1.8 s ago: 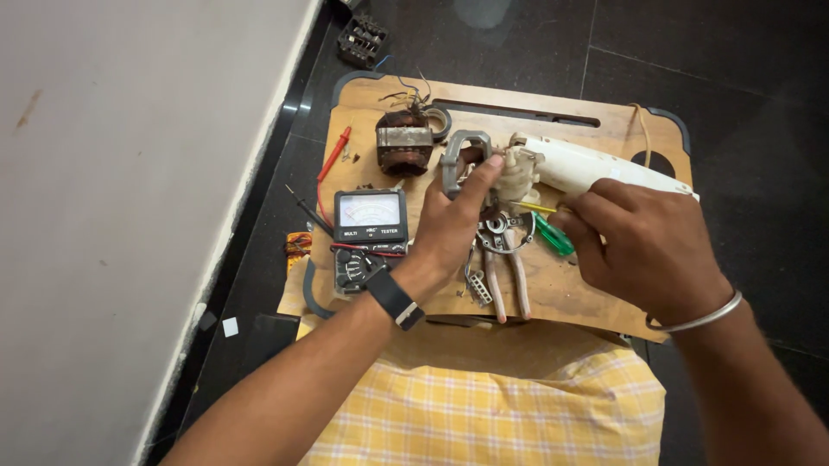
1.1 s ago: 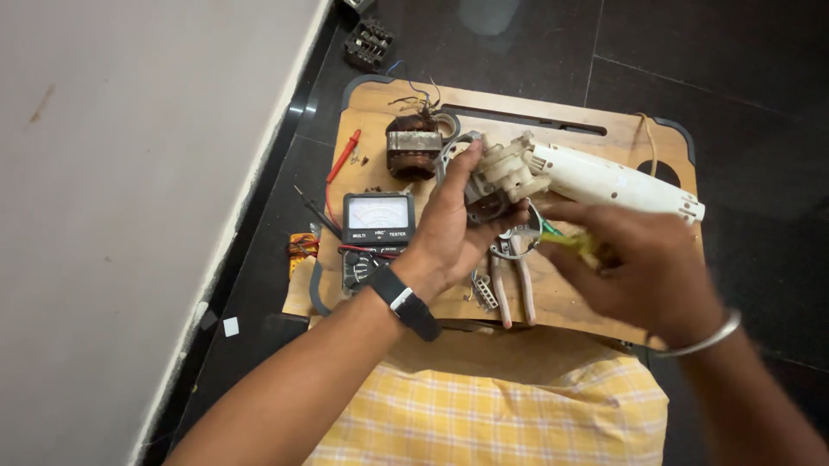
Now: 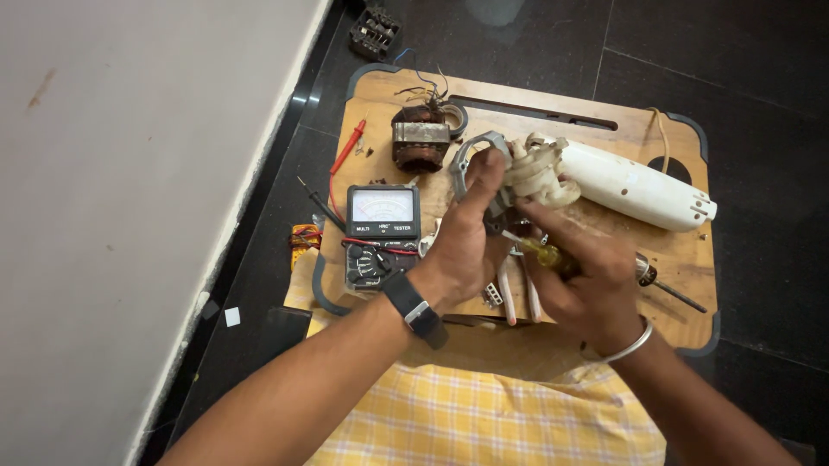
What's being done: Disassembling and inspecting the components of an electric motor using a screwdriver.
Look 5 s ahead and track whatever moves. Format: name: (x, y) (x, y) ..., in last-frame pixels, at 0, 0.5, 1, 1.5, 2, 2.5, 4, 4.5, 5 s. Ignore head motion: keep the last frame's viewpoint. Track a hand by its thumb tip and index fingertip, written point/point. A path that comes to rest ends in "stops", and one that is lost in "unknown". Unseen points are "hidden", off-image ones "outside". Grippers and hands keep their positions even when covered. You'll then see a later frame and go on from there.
grey metal motor housing with cream gearbox: (512, 173) (504, 170) (508, 166) (509, 180) (555, 176) (563, 173) (560, 169) (547, 174) (538, 172)
yellow screwdriver: (544, 254) (542, 244) (550, 229) (547, 210) (601, 174) (602, 209) (624, 180) (563, 243) (556, 245)
left hand: (489, 164)/(532, 161) (483, 173)/(515, 155) (495, 162)/(526, 146) (493, 169)/(542, 164) (540, 249)/(536, 173) (540, 238)/(539, 209) (549, 237)/(539, 206) (558, 214)/(552, 213) (542, 211)/(543, 187)
right hand: (530, 247)/(525, 202) (520, 250)/(533, 204) (530, 227)/(539, 193) (510, 236)/(543, 186) (601, 194)/(582, 191) (631, 187)/(591, 197) (610, 197)/(576, 199) (542, 235)/(585, 189) (544, 235)/(567, 196)

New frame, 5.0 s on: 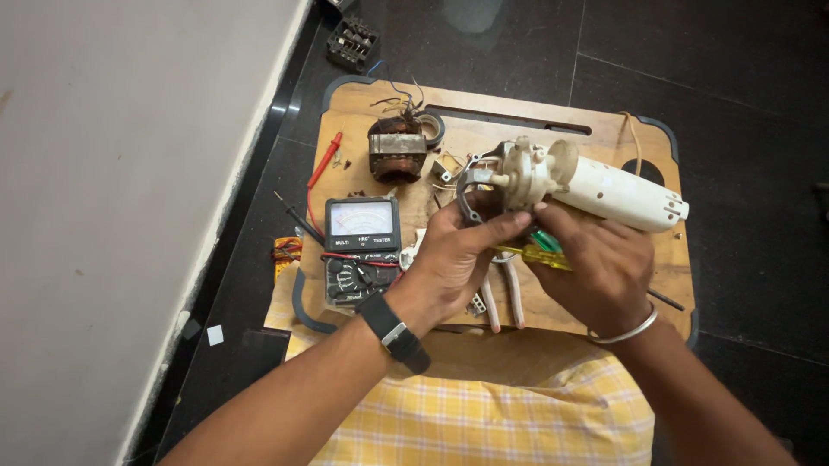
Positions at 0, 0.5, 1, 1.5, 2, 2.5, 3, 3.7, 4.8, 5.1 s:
grey metal motor housing with cream gearbox: (513, 181) (514, 179) (514, 177) (507, 173) (500, 171) (496, 169) (492, 167) (498, 171) stops
yellow screwdriver: (534, 254) (536, 251) (578, 251) (618, 223) (595, 215) (581, 215) (569, 222) (567, 218) (561, 223) (560, 224)
left hand: (518, 221)/(519, 196) (514, 220)/(517, 200) (508, 217)/(505, 200) (502, 211)/(497, 192) (500, 208)/(491, 188) (498, 210)/(491, 191) (492, 206)/(485, 189) (494, 210)/(482, 200) stops
right hand: (522, 243)/(542, 205) (519, 243)/(543, 206) (555, 261)/(606, 224) (631, 225)/(648, 209) (603, 225)/(621, 208) (597, 217)/(601, 204) (562, 232)/(580, 213) (558, 226)/(570, 211) (553, 230)/(570, 214) (563, 212)/(563, 213)

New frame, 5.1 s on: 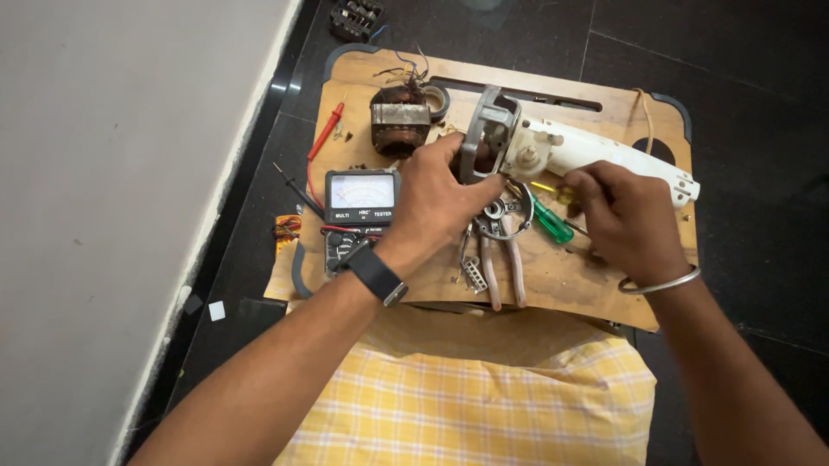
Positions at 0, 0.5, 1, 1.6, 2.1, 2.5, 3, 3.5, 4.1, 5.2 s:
grey metal motor housing with cream gearbox: (503, 140) (503, 138) (506, 138) (501, 130) (503, 129) (500, 130) (504, 134) (539, 158) (520, 161) (497, 148)
yellow screwdriver: (566, 194) (563, 197) (562, 200) (548, 191) (553, 185) (553, 186) (544, 190) (597, 154) (578, 169) (567, 190)
left hand: (497, 180)/(485, 170) (498, 179)/(489, 164) (498, 177)/(481, 170) (494, 170)/(481, 155) (492, 169)/(487, 156) (491, 170)/(484, 157) (494, 169)/(487, 151) (517, 196)/(520, 157) (546, 218)/(507, 140) (536, 194)/(489, 142)
right hand: (569, 181)/(569, 183) (570, 187)/(560, 200) (566, 194)/(558, 200) (550, 193)/(551, 190) (562, 181)/(568, 198) (539, 194)/(558, 185) (541, 194)/(542, 203) (585, 174)/(563, 137) (531, 206)/(549, 155) (566, 198)/(577, 182)

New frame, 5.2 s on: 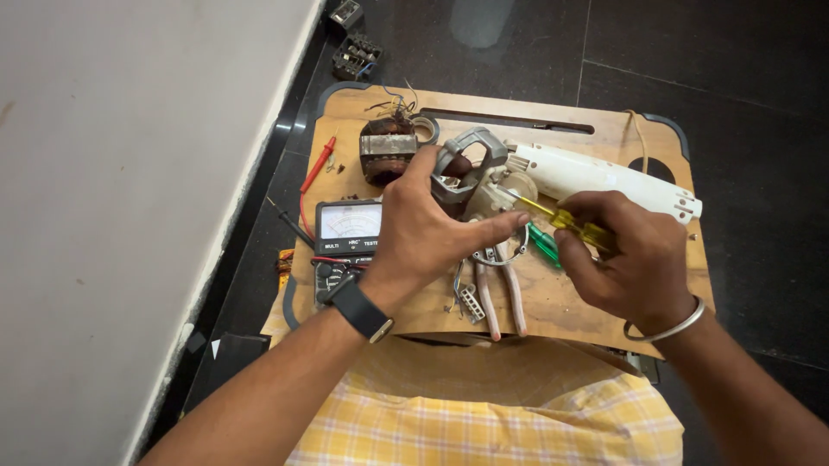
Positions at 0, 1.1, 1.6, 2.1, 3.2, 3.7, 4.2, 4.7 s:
yellow screwdriver: (562, 219) (552, 207) (544, 226) (553, 222) (533, 226) (548, 225) (539, 223) (538, 225)
left hand: (524, 225)/(474, 173) (523, 216)/(469, 168) (521, 226)/(464, 170) (520, 220)/(461, 172) (519, 225)/(455, 163) (521, 228)/(463, 171) (522, 225)/(459, 166) (521, 225)/(458, 165)
right hand: (562, 227)/(572, 210) (559, 214)/(557, 199) (547, 234)/(557, 218) (556, 228)/(568, 213) (545, 222)/(537, 214) (554, 212)/(542, 216) (550, 215)/(536, 238) (549, 219)/(532, 225)

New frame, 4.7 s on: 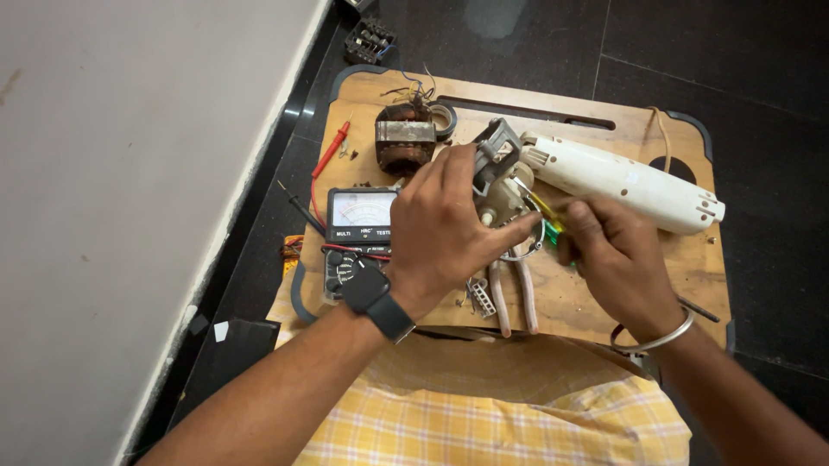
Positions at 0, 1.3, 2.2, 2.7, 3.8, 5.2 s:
grey metal motor housing with cream gearbox: (499, 171) (498, 176) (496, 173) (499, 176) (499, 172) (484, 159)
yellow screwdriver: (557, 219) (561, 220) (557, 220) (551, 223) (554, 218) (578, 199)
left hand: (542, 218)/(479, 153) (537, 221)/(483, 163) (536, 217)/(479, 160) (538, 222)/(483, 158) (539, 217)/(483, 162) (531, 193)/(467, 159)
right hand: (569, 213)/(550, 218) (569, 213)/(555, 229) (547, 233)/(556, 217) (554, 229)/(549, 229) (559, 219)/(548, 223) (562, 208)/(581, 187)

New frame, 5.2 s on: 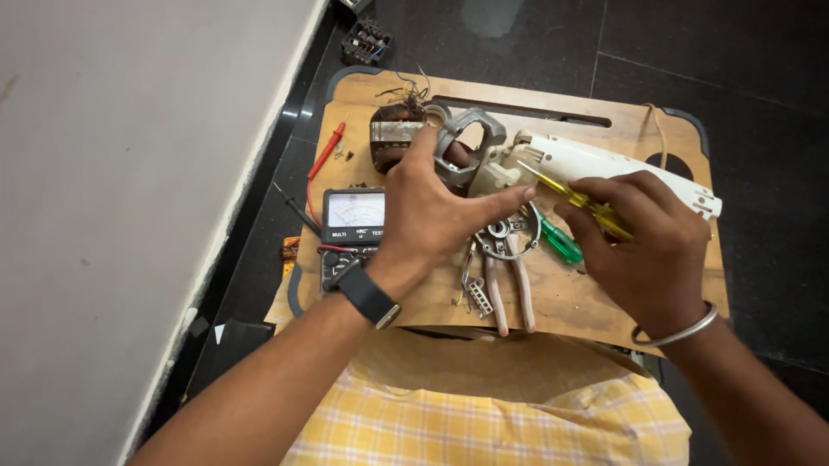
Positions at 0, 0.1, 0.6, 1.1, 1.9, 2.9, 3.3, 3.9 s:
grey metal motor housing with cream gearbox: (482, 159) (484, 158) (488, 161) (494, 165) stops
left hand: (529, 193)/(464, 160) (530, 194)/(469, 162) (535, 206)/(471, 167) (540, 214)/(481, 173) (547, 216)/(482, 170) (546, 213)/(486, 167) (544, 219)/(485, 177) (548, 210)/(489, 162)
right hand: (561, 208)/(580, 187) (558, 206)/(576, 185) (557, 206)/(574, 185) (555, 212)/(579, 184) (573, 207)/(565, 213) (572, 210)/(564, 215) (568, 213)/(566, 215) (569, 213)/(569, 207)

